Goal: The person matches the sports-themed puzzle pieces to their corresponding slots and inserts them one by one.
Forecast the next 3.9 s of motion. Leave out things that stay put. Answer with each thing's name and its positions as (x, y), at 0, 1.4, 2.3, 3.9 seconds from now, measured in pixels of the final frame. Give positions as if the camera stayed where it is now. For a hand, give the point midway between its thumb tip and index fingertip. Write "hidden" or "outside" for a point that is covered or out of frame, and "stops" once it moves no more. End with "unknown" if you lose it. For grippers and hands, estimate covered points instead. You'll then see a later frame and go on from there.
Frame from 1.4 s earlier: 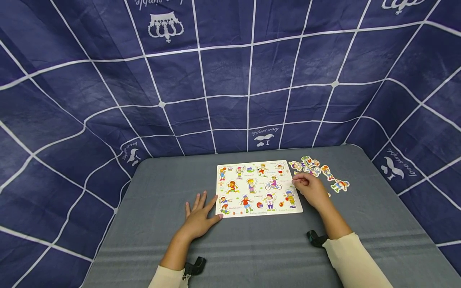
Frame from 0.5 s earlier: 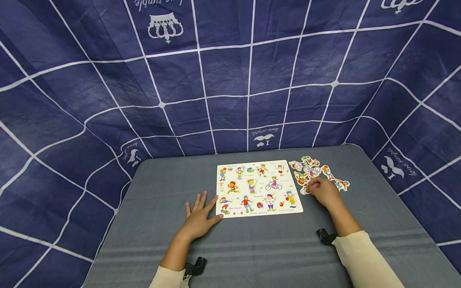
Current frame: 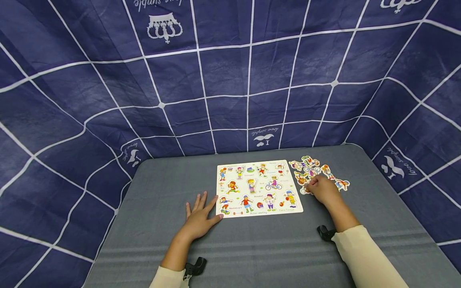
small red-shirted player puzzle piece: (305, 189) (303, 178) (289, 172) (280, 168)
right hand: (309, 189) (301, 180) (287, 171) (278, 171)

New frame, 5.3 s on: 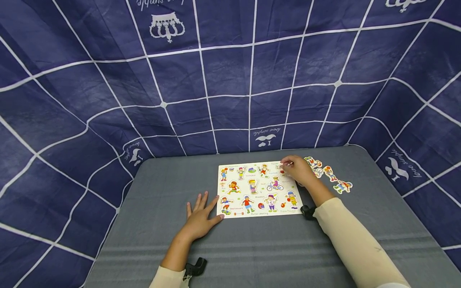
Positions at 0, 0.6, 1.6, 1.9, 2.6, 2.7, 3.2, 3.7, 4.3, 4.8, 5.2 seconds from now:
cyclist puzzle piece: (317, 172) (317, 172) (317, 172) (317, 172) (313, 171) (313, 171) (313, 170) (309, 168) (302, 170) (290, 175) (282, 178)
right hand: (281, 165) (290, 162) (312, 167) (315, 171) (317, 174) (316, 174) (317, 173) (314, 171) (303, 172) (291, 176) (284, 179)

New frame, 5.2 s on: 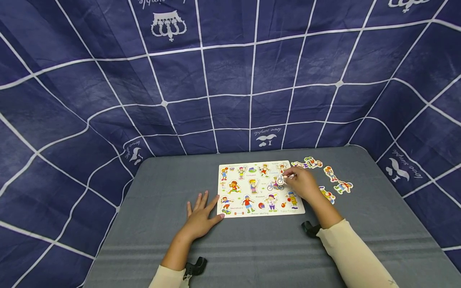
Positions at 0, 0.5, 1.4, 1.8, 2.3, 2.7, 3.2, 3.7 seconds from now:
cyclist puzzle piece: (283, 178) (277, 183) stops
right hand: (284, 179) (277, 183) (274, 186) (274, 184) (278, 177) (285, 176) (295, 177) (307, 180)

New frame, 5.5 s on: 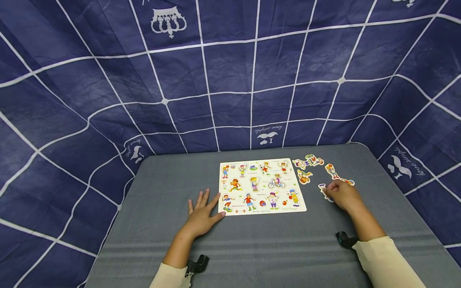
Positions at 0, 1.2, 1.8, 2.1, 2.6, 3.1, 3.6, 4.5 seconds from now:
yellow-clad boxer puzzle piece: (326, 192) (316, 190) (307, 193) (301, 195) (296, 197) stops
right hand: (328, 194) (316, 189) (306, 194) (301, 197) (296, 199) (292, 199) (293, 198) (310, 183)

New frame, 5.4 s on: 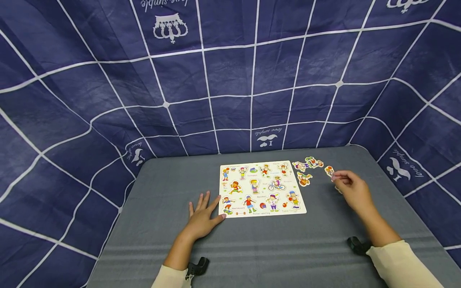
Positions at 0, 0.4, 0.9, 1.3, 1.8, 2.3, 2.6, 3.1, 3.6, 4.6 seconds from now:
red-and-blue skater puzzle piece: (344, 187) (344, 187) (344, 187) (344, 187) (342, 187) (344, 186) (345, 184) (340, 184) (332, 183) (308, 188)
right hand: (335, 178) (343, 177) (347, 181) (347, 184) (346, 187) (348, 187) (349, 185) (342, 184) (335, 184) (308, 189)

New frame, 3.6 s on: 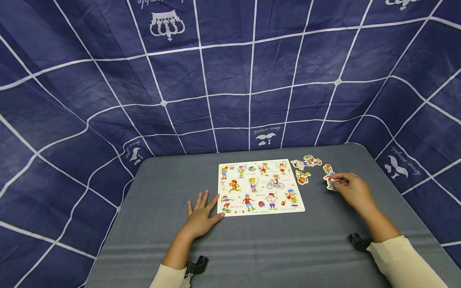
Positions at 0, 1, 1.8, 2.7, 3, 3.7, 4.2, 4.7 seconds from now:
red-and-blue skater puzzle piece: (331, 182) (306, 186) (284, 193) (261, 197) (256, 199) (249, 201) stops
right hand: (334, 182) (306, 187) (283, 195) (260, 200) (254, 202) (246, 205) stops

